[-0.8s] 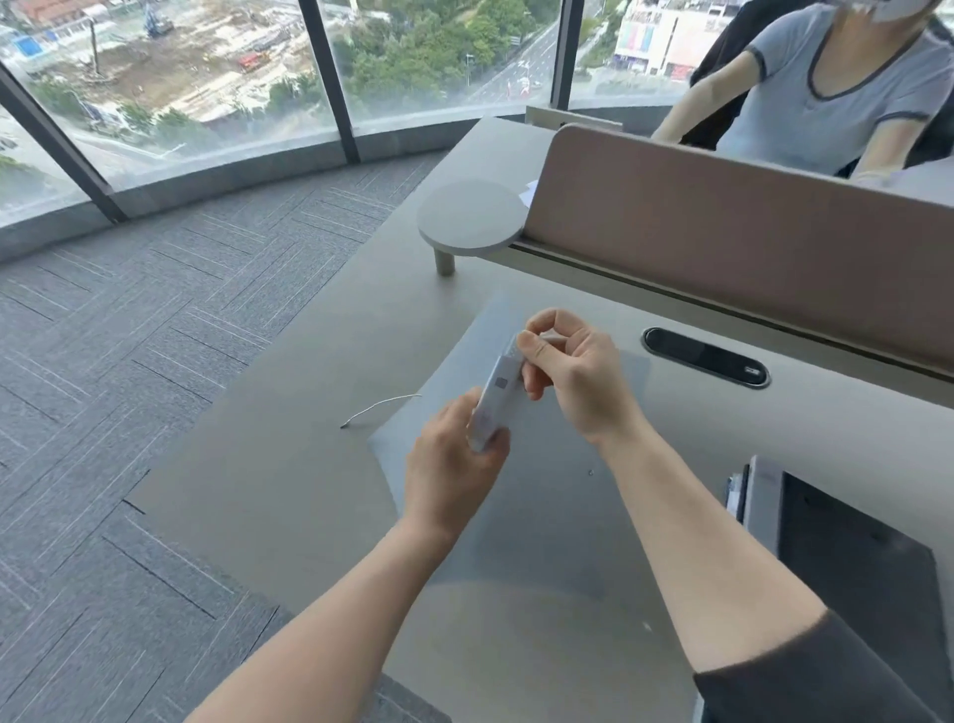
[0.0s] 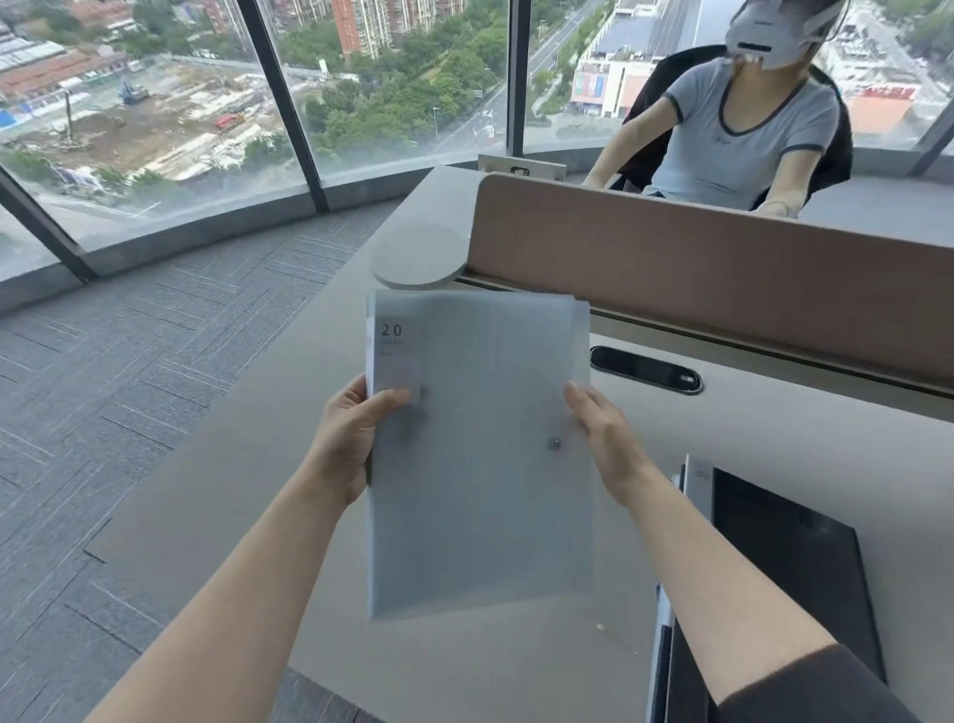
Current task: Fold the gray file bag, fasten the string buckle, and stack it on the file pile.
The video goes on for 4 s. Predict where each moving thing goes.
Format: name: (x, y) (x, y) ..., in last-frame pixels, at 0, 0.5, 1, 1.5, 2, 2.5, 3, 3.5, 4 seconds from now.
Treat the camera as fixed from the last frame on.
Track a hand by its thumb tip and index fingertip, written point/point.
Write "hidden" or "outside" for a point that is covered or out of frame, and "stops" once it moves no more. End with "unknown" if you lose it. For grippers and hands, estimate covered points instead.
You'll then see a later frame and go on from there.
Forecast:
translucent gray file bag with string buckle: (480, 450) (472, 529) (457, 548) (459, 550) (458, 549) (456, 549) (458, 548) (458, 551) (463, 556)
left hand: (413, 399)/(415, 379) (420, 475)/(422, 464) (410, 499)/(405, 498) (478, 539)/(476, 491) (495, 560)/(497, 500) (494, 559)/(495, 500) (493, 558)/(496, 500) (458, 529)/(451, 489) (402, 504)/(400, 516)
right hand: (563, 386)/(542, 393) (543, 504)/(553, 515) (560, 570)/(558, 574) (562, 545)/(564, 554) (522, 521)/(525, 532) (509, 546)/(509, 560) (531, 510)/(534, 520) (544, 498)/(551, 506) (548, 537)/(550, 535)

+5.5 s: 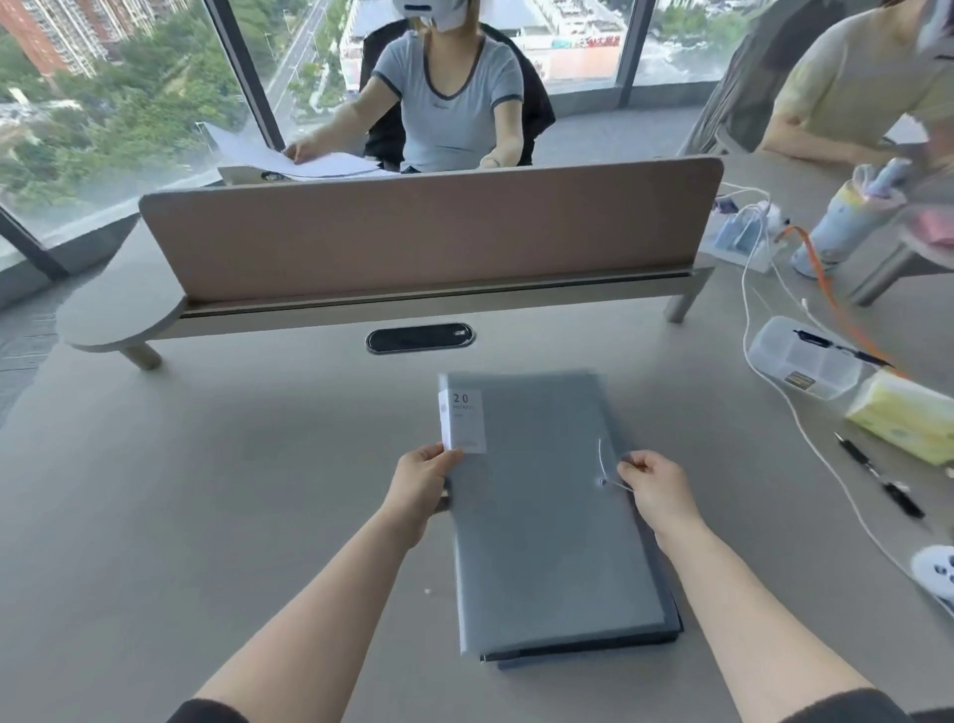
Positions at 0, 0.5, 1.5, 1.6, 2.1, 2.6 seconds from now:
translucent gray file bag with string buckle: (546, 507) (564, 528) (543, 528) (530, 529) (494, 519) (495, 518)
left hand: (462, 458)/(475, 456) (492, 480)/(495, 479) (472, 480)/(458, 462) (458, 481)/(448, 465) (421, 472)/(420, 462) (415, 474)/(418, 474)
right hand: (622, 469)/(614, 472) (627, 501)/(625, 497) (620, 510)/(616, 507) (609, 510)/(616, 509) (570, 502)/(573, 489) (570, 491)/(579, 501)

